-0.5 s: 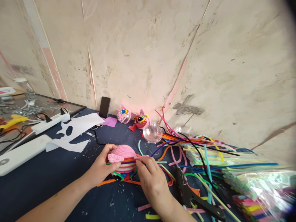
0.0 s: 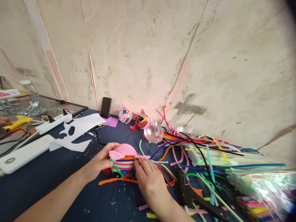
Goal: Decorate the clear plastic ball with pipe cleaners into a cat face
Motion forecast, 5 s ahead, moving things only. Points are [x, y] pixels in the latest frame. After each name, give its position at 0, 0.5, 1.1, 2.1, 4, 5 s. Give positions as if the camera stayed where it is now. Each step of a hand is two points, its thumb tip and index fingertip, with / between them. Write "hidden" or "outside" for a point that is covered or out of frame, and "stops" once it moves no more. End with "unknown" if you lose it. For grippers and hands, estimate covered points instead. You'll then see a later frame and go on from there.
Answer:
pink pipe-cleaner cat face ball with green-rimmed eyes: [124, 160] [120, 160] [120, 163] [114, 161] hidden [113, 159]
black hot glue gun: [189, 193] [189, 193] [189, 193] [189, 193] [244, 167] [139, 171]
left hand: [113, 163]/[120, 146] [114, 146]/[118, 140] [126, 156]/[128, 149] [114, 156]/[115, 150] unknown
right hand: [140, 169]/[132, 160] [135, 169]/[129, 158] [134, 169]/[128, 157] [203, 173]/[194, 167] [218, 162]/[213, 171] [133, 175]/[137, 180]

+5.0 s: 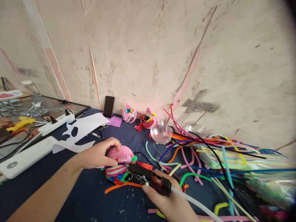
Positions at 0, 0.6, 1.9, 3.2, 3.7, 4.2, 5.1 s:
black hot glue gun: [150, 178] [154, 182] [151, 195] [164, 195] [196, 181] [182, 189] [195, 204]
left hand: [114, 163]/[118, 153] [115, 164]/[118, 152] [114, 165]/[118, 154] [114, 164]/[118, 154] [115, 162]/[118, 155] [115, 167]/[117, 157] [117, 170]/[119, 160]
right hand: [143, 183]/[148, 188] [144, 185]/[152, 193] [146, 195]/[149, 195] [153, 203]/[156, 196] [198, 188]/[198, 187] [171, 202]/[155, 187] [131, 191]/[125, 171]

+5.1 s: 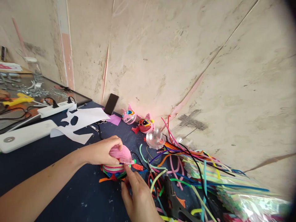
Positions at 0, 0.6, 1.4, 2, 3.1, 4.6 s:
pink pipe-cleaner cat face ball with green-rimmed eyes: [117, 162] [118, 161] [118, 162] [118, 162] [123, 161] [124, 161]
left hand: [116, 161]/[119, 153] [117, 161]/[119, 152] [119, 163]/[120, 154] [119, 161]/[120, 153] [122, 159]/[122, 153] [123, 157]/[124, 153]
right hand: [125, 182]/[123, 164] [131, 180]/[125, 170] [127, 181]/[125, 167] [126, 180]/[124, 162] [127, 184]/[121, 179] [131, 184]/[125, 183]

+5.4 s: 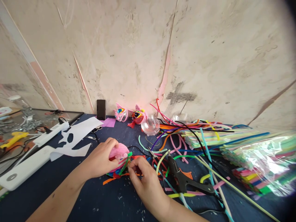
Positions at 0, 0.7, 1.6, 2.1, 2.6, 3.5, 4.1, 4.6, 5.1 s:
pink pipe-cleaner cat face ball with green-rimmed eyes: [118, 159] [118, 159] [118, 160] [116, 157] [113, 163] [126, 156] [118, 131] stops
black hot glue gun: [182, 179] [182, 179] [182, 179] [182, 179] [182, 179] [182, 179] [182, 179] [181, 176] [188, 164]
right hand: [132, 168]/[130, 174] [126, 180]/[121, 181] [124, 178]/[119, 178] [129, 175]/[122, 180] [133, 167]/[134, 174] [134, 165]/[133, 154] [168, 134]/[172, 141] [202, 189]/[194, 183] [203, 181]/[199, 172]

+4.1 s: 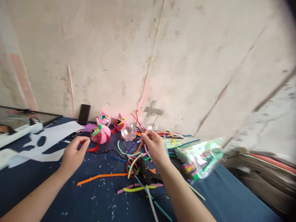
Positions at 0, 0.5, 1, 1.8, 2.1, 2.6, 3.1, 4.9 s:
black hot glue gun: [147, 173] [148, 171] [153, 160] [173, 153] [183, 150] [193, 150] [193, 149] [155, 163]
bunch of short colorful pipe cleaners: [135, 169] [135, 169] [135, 169] [135, 169] [139, 164] [135, 161] [153, 172] [154, 141]
left hand: [91, 142]/[90, 140] [105, 158]/[106, 158] [124, 160]/[123, 165] [117, 157]/[118, 158] [140, 161]/[136, 157] [137, 152]/[136, 147] [157, 171]/[152, 169] [119, 128]/[121, 127]
right hand: [141, 134]/[143, 139] [161, 180]/[157, 176] [161, 171]/[160, 165] unknown

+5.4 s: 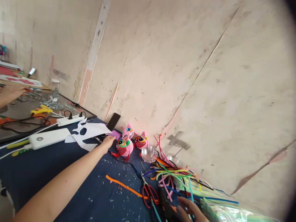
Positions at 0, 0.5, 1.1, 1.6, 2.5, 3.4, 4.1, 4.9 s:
pink pipe-cleaner cat face ball with green-rimmed eyes: [124, 147] [129, 149] [144, 160] [141, 162] [145, 169] [131, 180] [129, 182] [129, 183]

